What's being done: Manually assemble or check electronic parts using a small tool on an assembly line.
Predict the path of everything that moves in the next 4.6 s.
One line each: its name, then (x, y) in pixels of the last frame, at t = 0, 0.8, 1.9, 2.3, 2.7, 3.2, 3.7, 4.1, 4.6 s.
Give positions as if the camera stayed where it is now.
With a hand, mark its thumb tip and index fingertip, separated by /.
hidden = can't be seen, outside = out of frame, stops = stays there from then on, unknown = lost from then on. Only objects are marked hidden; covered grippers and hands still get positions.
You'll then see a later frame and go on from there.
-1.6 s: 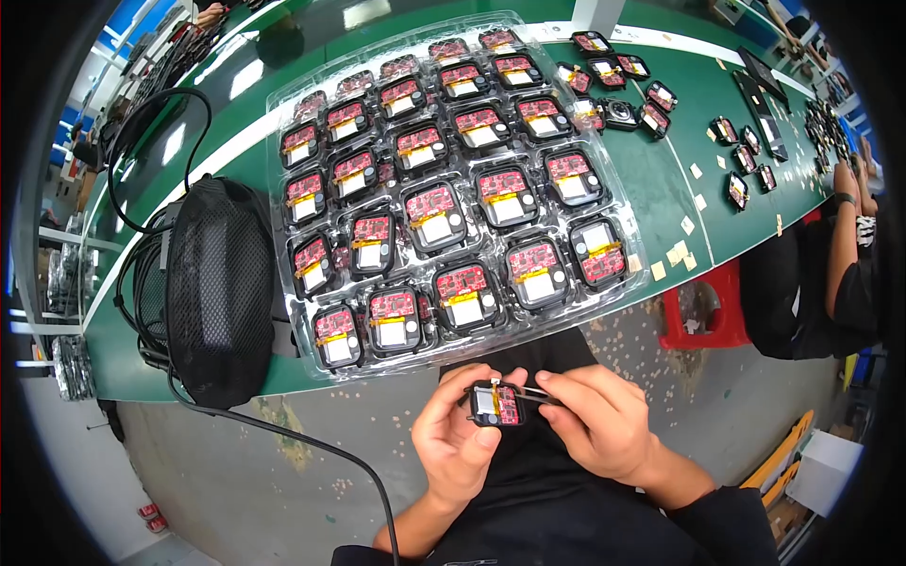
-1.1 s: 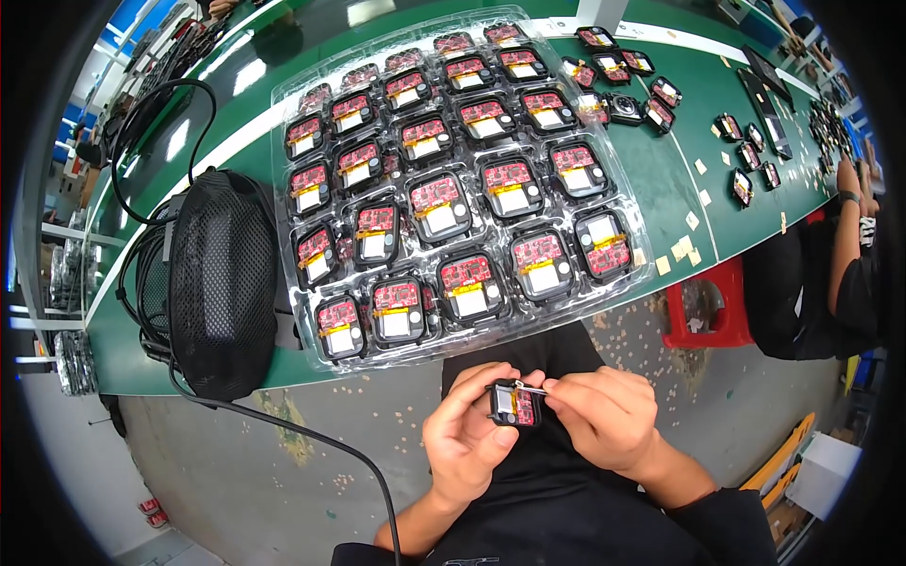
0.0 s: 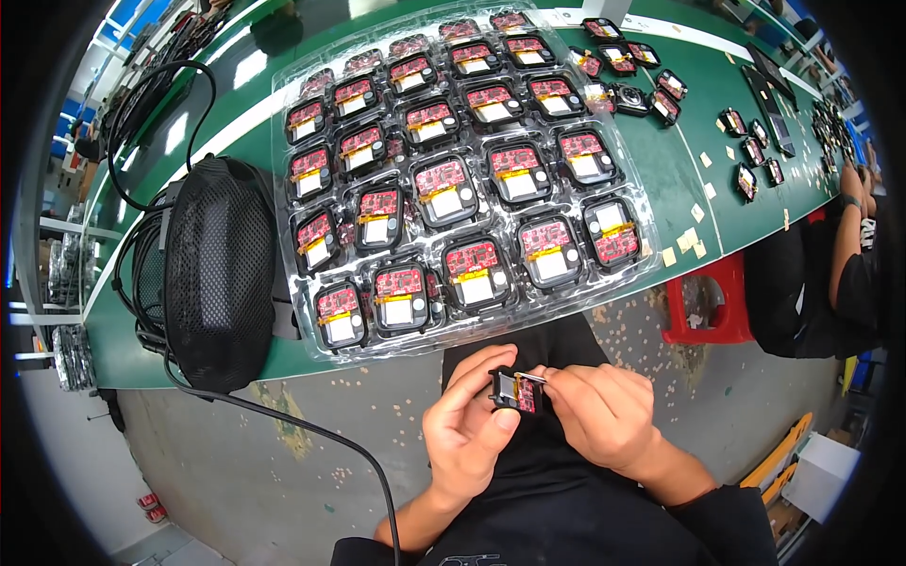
black watch case with red circuit board: (517, 392) (595, 422) (499, 17) stops
black watch case with red circuit board: (597, 99) (597, 99) (597, 99) (617, 105) (655, 182) (653, 369) (568, 393) (541, 376) (536, 380)
metal tweezers: (538, 379) (607, 431) hidden (634, 134) (683, 206) (725, 385) (611, 376) (568, 360) (562, 364)
left hand: (513, 412)/(506, 353) (590, 420)/(569, 395) (575, 367)/(584, 351) (575, 369)/(584, 355) (579, 384)/(588, 366) (573, 423)/(598, 354) (554, 423)/(563, 358) (535, 407)/(525, 348) (535, 408)/(522, 350)
right hand: (551, 382)/(556, 373) (570, 429)/(584, 394) (568, 43)/(515, 24) (622, 142)/(625, 117) (652, 212)/(668, 182) (649, 407)/(673, 353) (593, 430)/(585, 367) (589, 369)/(577, 349) (573, 372)/(573, 360)

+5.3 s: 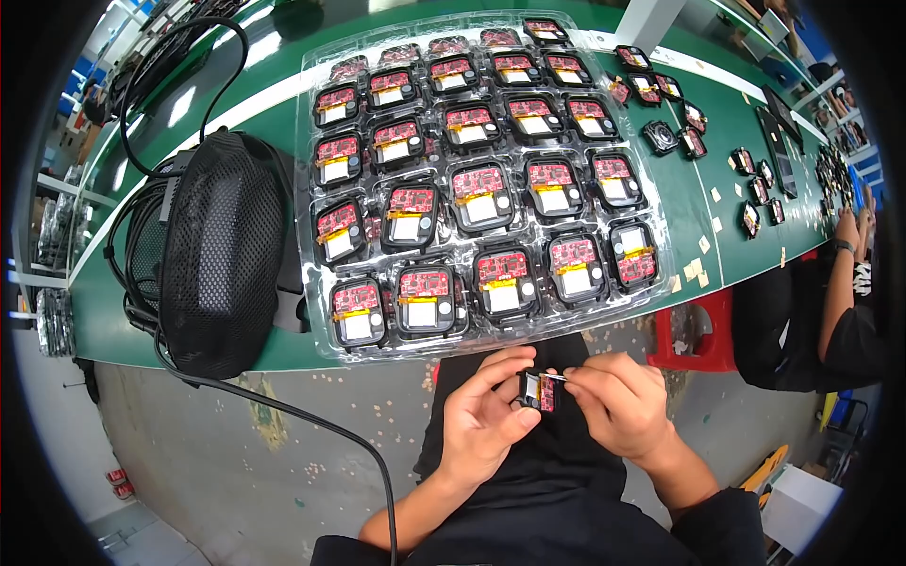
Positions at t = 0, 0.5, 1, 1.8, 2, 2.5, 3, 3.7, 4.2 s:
black watch case with red circuit board: (538, 391) (538, 388) (575, 426) (503, 42) (491, 37) stops
black watch case with red circuit board: (658, 137) (658, 137) (658, 137) (658, 137) (658, 137) (658, 137) (709, 212) (548, 408) (530, 396)
metal tweezers: (559, 378) (554, 377) (581, 432) (510, 33) (509, 47) (670, 110) hidden hidden (557, 392)
left hand: (535, 416)/(526, 360) (538, 416)/(524, 363) (579, 433)/(556, 408) (523, 365)/(524, 349) (525, 364)/(527, 349) (524, 365)/(527, 351) (530, 377)/(534, 361) (571, 435)/(530, 381) (543, 425)/(508, 362)
right hand: (569, 385)/(572, 374) (571, 381)/(571, 374) (549, 439)/(564, 404) (518, 41)/(520, 33) (548, 51)/(516, 47) (662, 115)/(666, 99) (719, 200)/(708, 197) (582, 393)/(561, 370) (562, 401)/(569, 376)

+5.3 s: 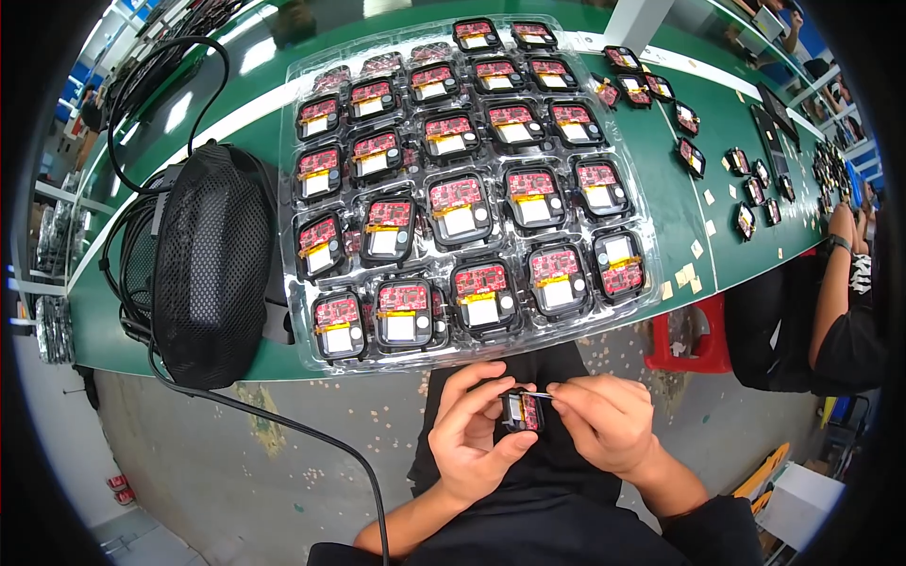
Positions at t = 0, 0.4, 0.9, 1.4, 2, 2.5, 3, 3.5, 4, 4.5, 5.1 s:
black watch case with red circuit board: (522, 412) (521, 407) (527, 402) (563, 442) (456, 49) (423, 43) stops
black watch case with red circuit board: (604, 91) (604, 91) (604, 91) (604, 91) hidden hidden (621, 124) (686, 303) (514, 432) (495, 410) (501, 404)
metal tweezers: (544, 395) (540, 394) (544, 389) (571, 432) (484, 54) (460, 40) (633, 137) (618, 287) (562, 461) (529, 400) (530, 396)
left hand: (537, 441)/(506, 375) (532, 436)/(504, 374) (536, 430)/(510, 368) (564, 450)/(539, 418) (535, 391)/(519, 367) (538, 388)/(523, 375) (539, 392)/(525, 378) (540, 421)/(528, 389) (527, 462)/(517, 393) (494, 438)/(481, 375) (518, 434)/(492, 376)
right hand: (555, 402)/(557, 389) (552, 399)/(551, 388) (555, 399)/(554, 384) (541, 450)/(555, 412) (492, 76)/(486, 54) (476, 42)/(450, 32) (629, 150)/(635, 129) (662, 323)/(699, 327) (520, 462)/(557, 433) (546, 410)/(538, 390) (544, 406)/(542, 391)

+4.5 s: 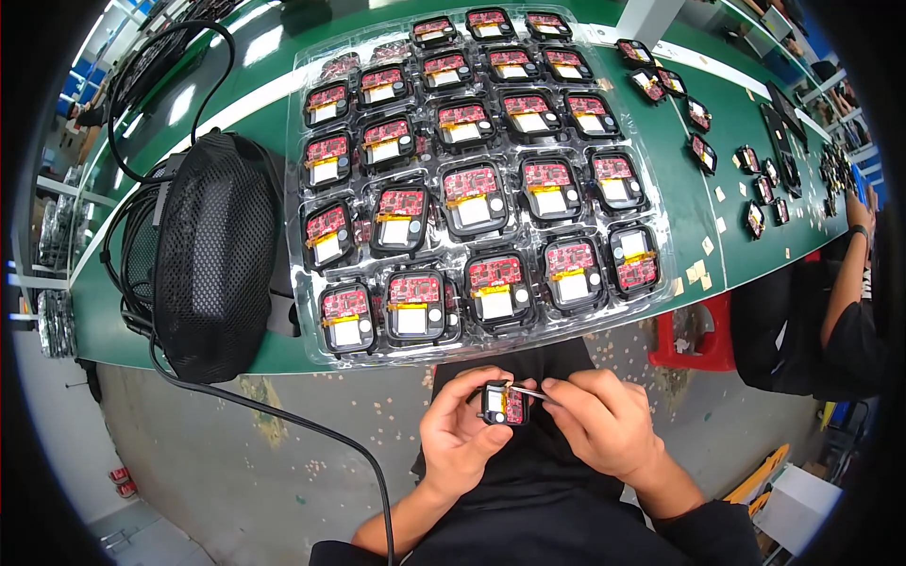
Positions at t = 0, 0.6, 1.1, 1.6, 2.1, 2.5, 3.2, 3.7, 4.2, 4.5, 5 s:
black watch case with red circuit board: (504, 405) (510, 399) (516, 394) (521, 391) (518, 394) (520, 396) (525, 395) (522, 400) (521, 400) (582, 446) (417, 97)
metal tweezers: (538, 395) (539, 390) (539, 382) (542, 384) (542, 388) (545, 390) (550, 390) (547, 394) (552, 392) (588, 445) (463, 102)
left hand: (503, 433)/(489, 368) (526, 429)/(501, 369) (521, 418)/(501, 364) (528, 411)/(507, 366) (523, 413)/(506, 369) (525, 414)/(510, 367) (532, 414)/(514, 365) (531, 419)/(513, 370) (533, 425)/(515, 371) (580, 443)/(564, 412) (573, 399)/(581, 375)
right hand: (554, 405)/(547, 384) (553, 401)/(551, 386) (550, 391)/(554, 378) (556, 391)/(556, 378) (557, 395)/(555, 384) (556, 398)/(558, 385) (559, 398)/(560, 385) (560, 402)/(559, 389) (567, 399)/(565, 387) (564, 456)/(579, 427) (466, 123)/(453, 97)

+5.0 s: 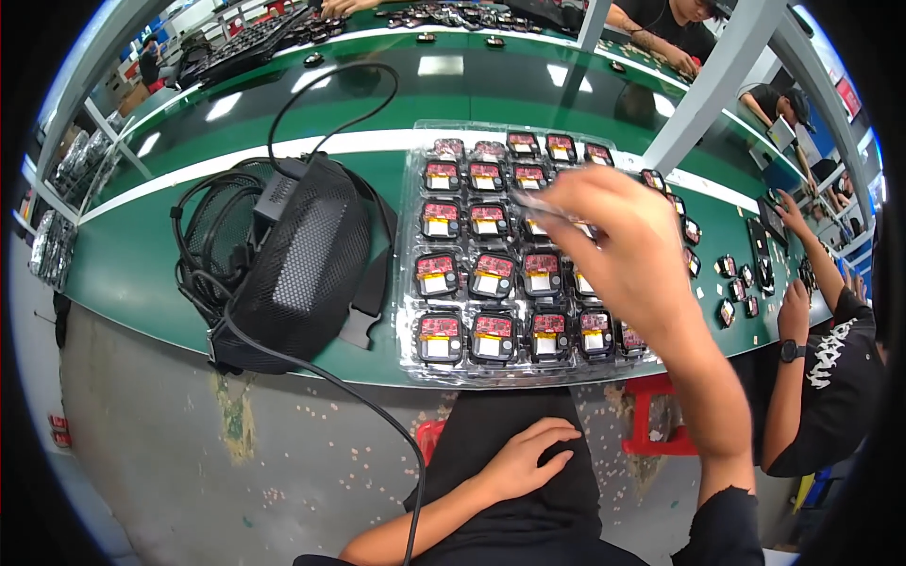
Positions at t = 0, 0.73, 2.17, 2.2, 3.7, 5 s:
black watch case with red circuit board: (532, 202) (486, 141) stops
black watch case with red circuit board: hidden hidden (550, 431) (547, 431) (547, 429) (446, 144)
metal tweezers: (555, 212) (524, 131) (581, 447) (568, 442) (552, 430) (450, 148)
left hand: (564, 451)/(573, 432) (558, 451)/(568, 435) (543, 472)/(537, 418) (540, 469)/(533, 416) (543, 459)/(532, 412) (549, 446)/(558, 433)
right hand: (553, 226)/(550, 208) (546, 140)/(515, 121) (561, 468)/(582, 435) (561, 461)/(576, 433) (562, 437)/(567, 425) (461, 149)/(459, 147)

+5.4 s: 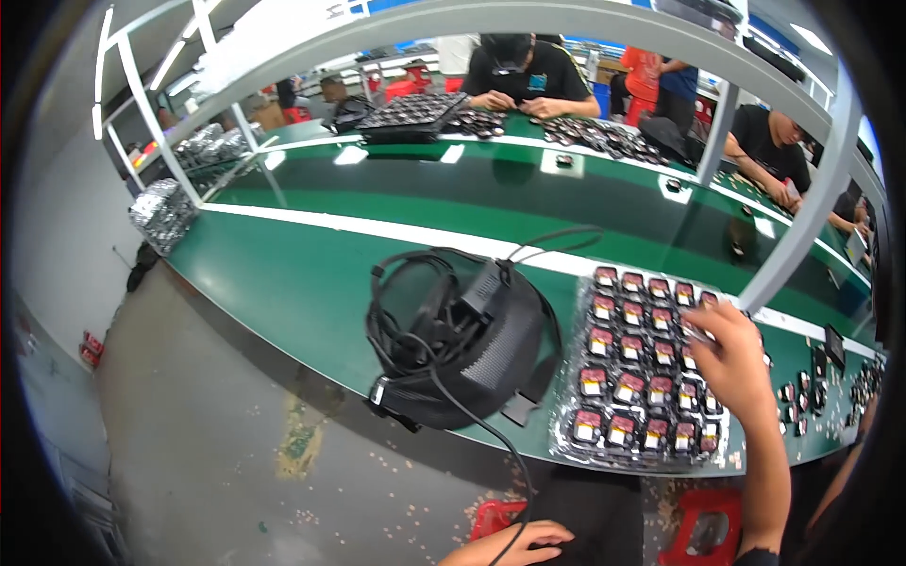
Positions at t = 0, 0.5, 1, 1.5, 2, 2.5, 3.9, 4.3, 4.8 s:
metal tweezers: (697, 333) (734, 419) (730, 417) (730, 420) hidden hidden hidden hidden hidden
clear empty plastic tray: hidden outside outside outside outside outside (279, 0) (274, 5) (277, 12)
left hand: (551, 552)/(561, 540) (425, 479)/(428, 466) (377, 481)/(375, 465) (260, 173)/(259, 150) outside (265, 27)/(288, 0) (310, 23)/(301, 24) (293, 34)/(292, 25) (291, 28)/(298, 16)
right hand: (702, 347)/(696, 320) (743, 436)/(750, 416) stops

